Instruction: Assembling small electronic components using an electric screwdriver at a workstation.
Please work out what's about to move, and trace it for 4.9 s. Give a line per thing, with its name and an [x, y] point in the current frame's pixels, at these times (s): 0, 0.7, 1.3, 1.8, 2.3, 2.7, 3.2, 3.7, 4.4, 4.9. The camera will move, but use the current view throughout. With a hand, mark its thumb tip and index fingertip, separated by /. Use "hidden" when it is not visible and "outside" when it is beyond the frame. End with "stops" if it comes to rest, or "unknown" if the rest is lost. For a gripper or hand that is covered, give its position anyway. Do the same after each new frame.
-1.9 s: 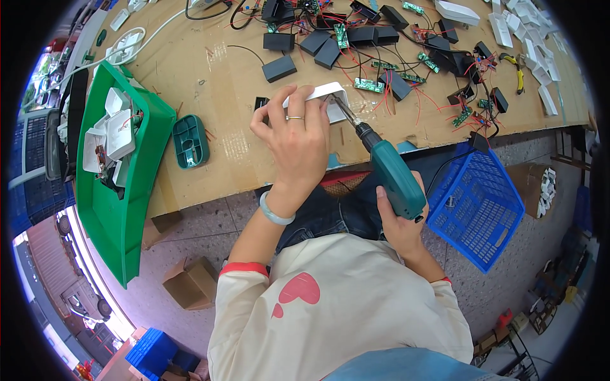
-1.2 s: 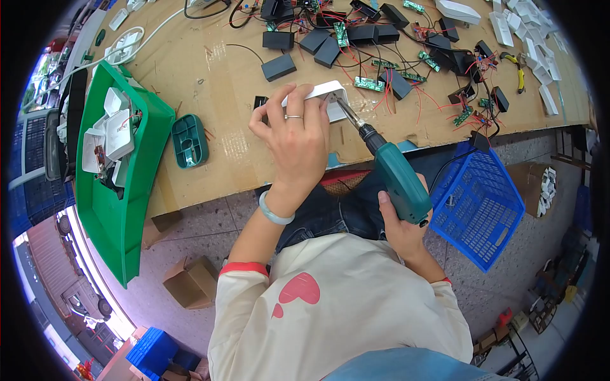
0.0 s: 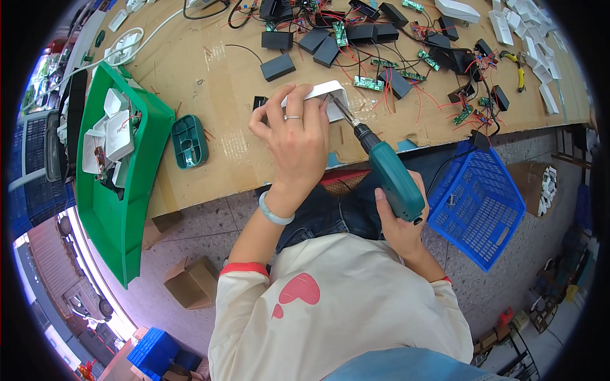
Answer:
teal soldering gun: [392, 175] [391, 175] [391, 175] [394, 176] [400, 179] [417, 192] [428, 192] [443, 186] [438, 194] [435, 193]
left hand: [322, 109]/[316, 104] [323, 108]/[316, 103] [322, 109]/[316, 104] [323, 108]/[316, 103] [322, 107]/[317, 104] [323, 108]/[316, 103] [326, 111]/[316, 104] [290, 170]/[254, 145] [316, 157]/[313, 147] [328, 143]/[325, 135]

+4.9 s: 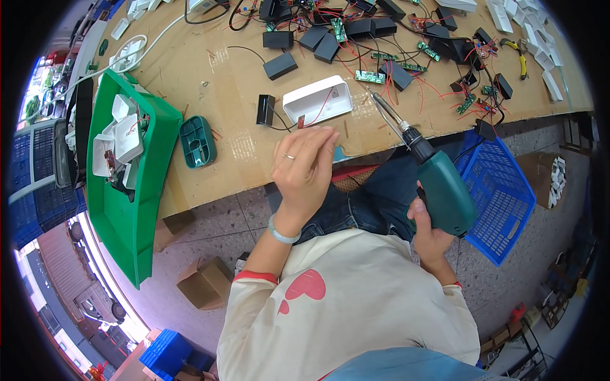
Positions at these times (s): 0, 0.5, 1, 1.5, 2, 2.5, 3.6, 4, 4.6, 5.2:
teal soldering gun: [442, 185] [415, 186] [403, 169] [401, 166] [398, 168] [399, 168] [452, 175] [452, 175] [422, 181] [427, 178]
left hand: [333, 138]/[329, 130] [324, 109]/[322, 108] [330, 106]/[325, 108] [330, 108]/[325, 107] [329, 106]/[328, 106] [330, 106]/[325, 106] [328, 107]/[324, 104] [325, 103]/[319, 100] [331, 115]/[327, 112] [325, 113]/[321, 105]
right hand: [415, 203]/[421, 183] [394, 204]/[401, 189] [387, 188]/[393, 175] [385, 187]/[392, 173] [386, 187]/[393, 175] [387, 186]/[394, 174] [422, 196]/[430, 172] [421, 196]/[430, 173] [401, 200]/[407, 187] [401, 199]/[407, 184]

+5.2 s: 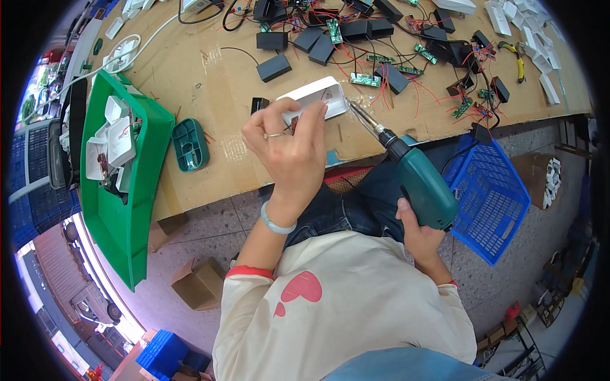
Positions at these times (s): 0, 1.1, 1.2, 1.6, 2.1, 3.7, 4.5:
teal soldering gun: [422, 182] [405, 172] [404, 172] [400, 165] [399, 167] [451, 176] [451, 176]
right hand: [395, 202]/[402, 187] [386, 194]/[393, 180] [385, 193]/[392, 179] [384, 186]/[390, 174] [386, 187]/[391, 175] [423, 196]/[433, 171] [421, 197]/[430, 172]

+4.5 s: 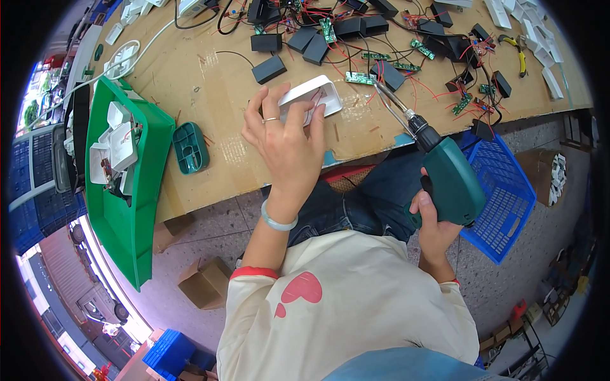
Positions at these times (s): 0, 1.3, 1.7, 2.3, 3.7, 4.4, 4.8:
teal soldering gun: [451, 174] [401, 164] [399, 163] [399, 162] [448, 172] stops
white plastic housing with wired parts: [310, 100] [310, 100] [310, 99] [310, 99] [310, 100] [309, 98] [298, 95]
left hand: [321, 111]/[311, 109] [320, 108]/[314, 110] [319, 107]/[315, 110] [320, 107]/[315, 110] [316, 109]/[312, 110] [315, 107]/[309, 106] [304, 103]/[295, 101]
right hand: [421, 195]/[430, 171] [386, 185]/[392, 172] [385, 186]/[391, 172] [387, 185]/[393, 172] [420, 196]/[429, 170] stops

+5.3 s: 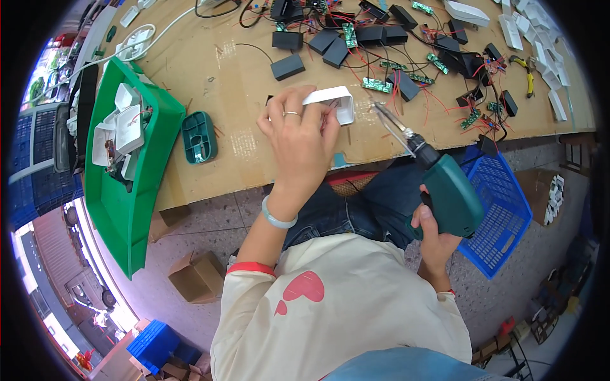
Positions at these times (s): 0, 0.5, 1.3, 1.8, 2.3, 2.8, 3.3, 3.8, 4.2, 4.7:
teal soldering gun: [449, 189] [416, 187] [417, 185] [410, 180] [409, 184] [407, 184] [427, 197] [445, 197] [438, 201] [404, 188]
right hand: [422, 209]/[429, 186] [395, 207]/[402, 193] [394, 206]/[402, 192] [390, 201]/[397, 187] [389, 205]/[398, 191] [390, 204]/[398, 190] [398, 214]/[406, 202] [415, 215]/[426, 190] [408, 217]/[416, 201] [388, 206]/[397, 193]

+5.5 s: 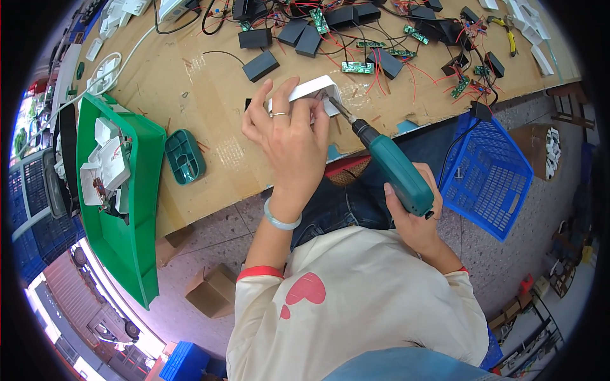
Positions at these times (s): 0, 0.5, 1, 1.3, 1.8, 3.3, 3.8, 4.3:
teal soldering gun: [396, 169] [400, 171] [448, 180] [453, 176] [446, 177] [445, 174] [439, 178] [405, 170]
right hand: [388, 187]/[392, 174] [390, 191]/[395, 176] [417, 199]/[422, 177] [423, 197]/[429, 171] [418, 198]/[421, 174] [417, 196]/[419, 172] [410, 198]/[414, 178] [387, 191]/[394, 176]

